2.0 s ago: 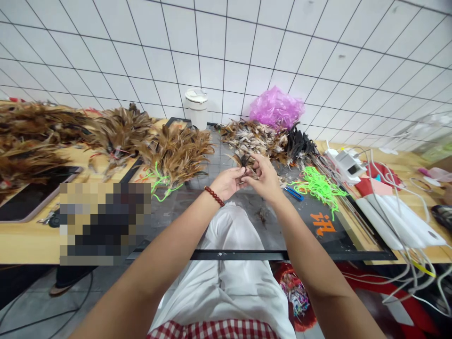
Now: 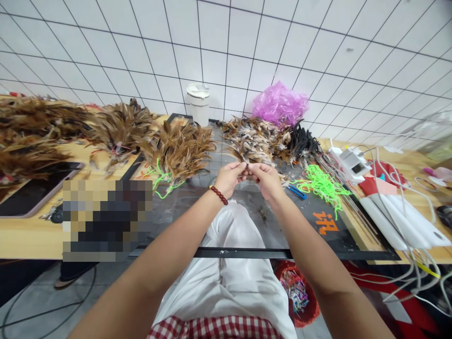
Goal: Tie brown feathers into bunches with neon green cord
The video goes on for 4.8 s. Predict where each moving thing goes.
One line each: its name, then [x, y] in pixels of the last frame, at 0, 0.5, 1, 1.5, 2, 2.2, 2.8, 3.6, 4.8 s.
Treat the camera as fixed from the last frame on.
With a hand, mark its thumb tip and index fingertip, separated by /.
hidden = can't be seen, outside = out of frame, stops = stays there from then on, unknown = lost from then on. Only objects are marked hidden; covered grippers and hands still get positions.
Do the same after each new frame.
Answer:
small bunch of brown feathers: [242, 157] [244, 158] [252, 163] [254, 161] [248, 161] [248, 160] [250, 160] stops
left hand: [249, 163]/[247, 167] [249, 163]/[248, 165] [258, 177]/[255, 180] [256, 176]/[258, 179] [248, 168]/[251, 170] [247, 167]/[250, 168] [255, 173]/[253, 178] [247, 163]/[247, 164] [254, 175]/[254, 176]
right hand: [248, 166]/[249, 169] [246, 169]/[251, 168] [254, 170]/[254, 178] [253, 169]/[256, 174] [249, 173]/[249, 155] [247, 176]/[251, 152] [250, 167]/[257, 175] [248, 169]/[251, 170] [253, 170]/[254, 174]

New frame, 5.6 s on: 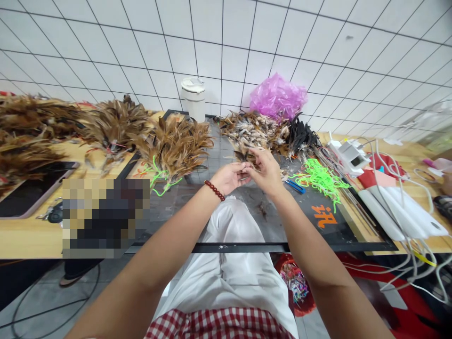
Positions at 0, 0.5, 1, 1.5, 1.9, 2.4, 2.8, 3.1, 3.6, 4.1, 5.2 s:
small bunch of brown feathers: [244, 155] [247, 156] [251, 157] [243, 153] [245, 156] [245, 155] [244, 156] [248, 156] [252, 156] [247, 155] [228, 147]
left hand: [247, 164]/[249, 165] [248, 167]/[250, 168] [253, 172]/[257, 177] [245, 161]/[247, 161] [247, 160]/[247, 160] [247, 161]/[247, 162] [245, 159]/[246, 160] [252, 169]/[250, 169] [256, 170]/[256, 175] [249, 163]/[248, 164] [235, 154]/[236, 158]
right hand: [247, 168]/[249, 150] [250, 161]/[248, 168] [249, 166]/[256, 174] [244, 173]/[249, 154] [246, 166]/[246, 167] [247, 166]/[246, 169] [247, 165]/[245, 165] [250, 167]/[251, 172] [249, 163]/[260, 171] [247, 167]/[251, 149] [252, 169]/[251, 171]

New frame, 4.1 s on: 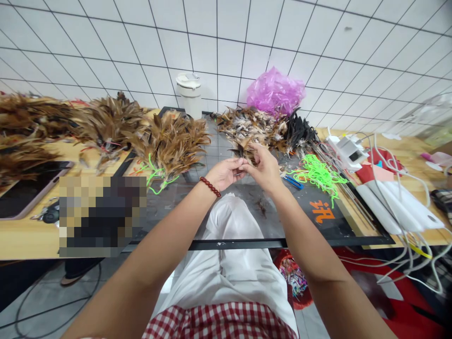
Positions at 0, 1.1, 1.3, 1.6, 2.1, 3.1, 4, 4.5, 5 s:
small bunch of brown feathers: [244, 152] [224, 143] [224, 143] [226, 144] [227, 143] [226, 142] [239, 150] stops
left hand: [246, 159]/[245, 161] [232, 151]/[232, 154] [231, 151]/[232, 155] [233, 151]/[233, 155] [233, 152]/[232, 154] [231, 152]/[230, 155] [242, 161]/[242, 164] stops
right hand: [244, 164]/[248, 145] [249, 165]/[249, 168] [245, 166]/[246, 167] [247, 161]/[247, 165] [233, 151]/[234, 155] [249, 170]/[249, 171] [241, 161]/[246, 163] stops

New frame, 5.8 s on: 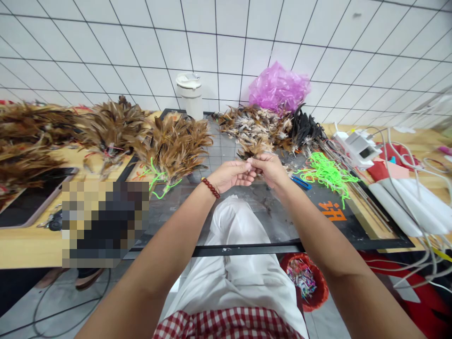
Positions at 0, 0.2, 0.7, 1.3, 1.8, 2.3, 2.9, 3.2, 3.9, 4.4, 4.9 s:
small bunch of brown feathers: [249, 152] [247, 150] [228, 141] [235, 146] [235, 147] [243, 148] [242, 150] [230, 142] [233, 146] [243, 151] [243, 148]
left hand: [253, 167]/[254, 172] [251, 164]/[250, 169] [234, 151]/[235, 155] [240, 154]/[241, 156] [241, 156]/[242, 159] [246, 162]/[249, 165] [245, 158]/[244, 161] [237, 151]/[236, 154] [237, 154]/[237, 157] [247, 160]/[247, 164] [246, 160]/[247, 162]
right hand: [246, 160]/[254, 166] [248, 156]/[251, 162] [250, 171]/[249, 174] [251, 158]/[250, 155] [249, 159]/[250, 163] [248, 157]/[249, 159] [248, 161]/[249, 163] [248, 175]/[250, 176] [260, 149]/[263, 151] [254, 150]/[257, 150] [248, 158]/[253, 164]

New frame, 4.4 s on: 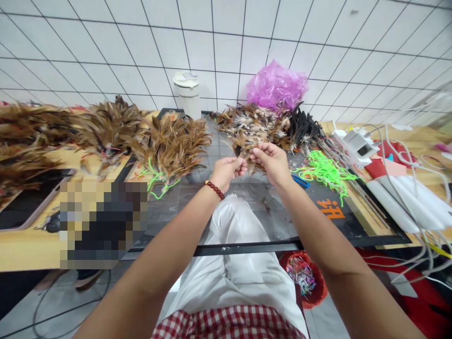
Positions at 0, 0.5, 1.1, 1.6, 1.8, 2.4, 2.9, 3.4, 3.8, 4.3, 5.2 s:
small bunch of brown feathers: [242, 150] [241, 147] [232, 144] [235, 146] [241, 150] [217, 135] [206, 137] [216, 139] [239, 149] [236, 146] [234, 146]
left hand: [246, 159]/[246, 163] [244, 159]/[246, 161] [238, 154]/[238, 157] [240, 158]/[240, 161] [245, 161]/[243, 166] [230, 146]/[230, 150] [222, 142]/[221, 147] [230, 149]/[230, 153] [245, 160]/[245, 163] [241, 156]/[243, 159] [242, 157]/[241, 161]
right hand: [252, 148]/[256, 148] [246, 157]/[251, 163] [258, 167]/[248, 168] [250, 164]/[244, 162] [250, 163]/[245, 165] [251, 163]/[244, 160] [241, 173]/[243, 169] [246, 156]/[248, 160] [245, 158]/[248, 160] [244, 157]/[248, 161] [326, 239]/[341, 251]

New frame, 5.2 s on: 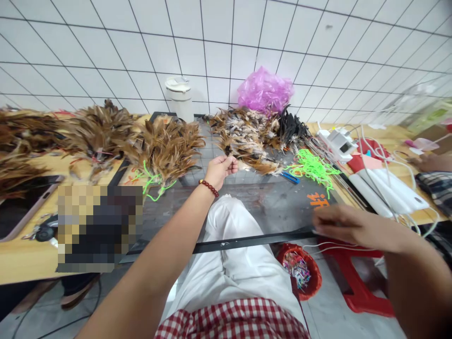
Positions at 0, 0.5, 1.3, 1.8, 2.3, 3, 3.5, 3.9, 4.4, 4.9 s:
small bunch of brown feathers: [227, 147] [228, 148] [245, 154] [239, 151] [213, 144] [227, 146] [240, 152] [225, 144] [223, 146] [233, 149]
left hand: [236, 157]/[235, 161] [236, 157]/[236, 162] [251, 170]/[252, 174] [243, 162]/[243, 163] [223, 151]/[225, 154] [236, 157]/[237, 159] [246, 165]/[245, 169] [235, 154]/[234, 159] [232, 155]/[233, 158] [242, 159]/[241, 161]

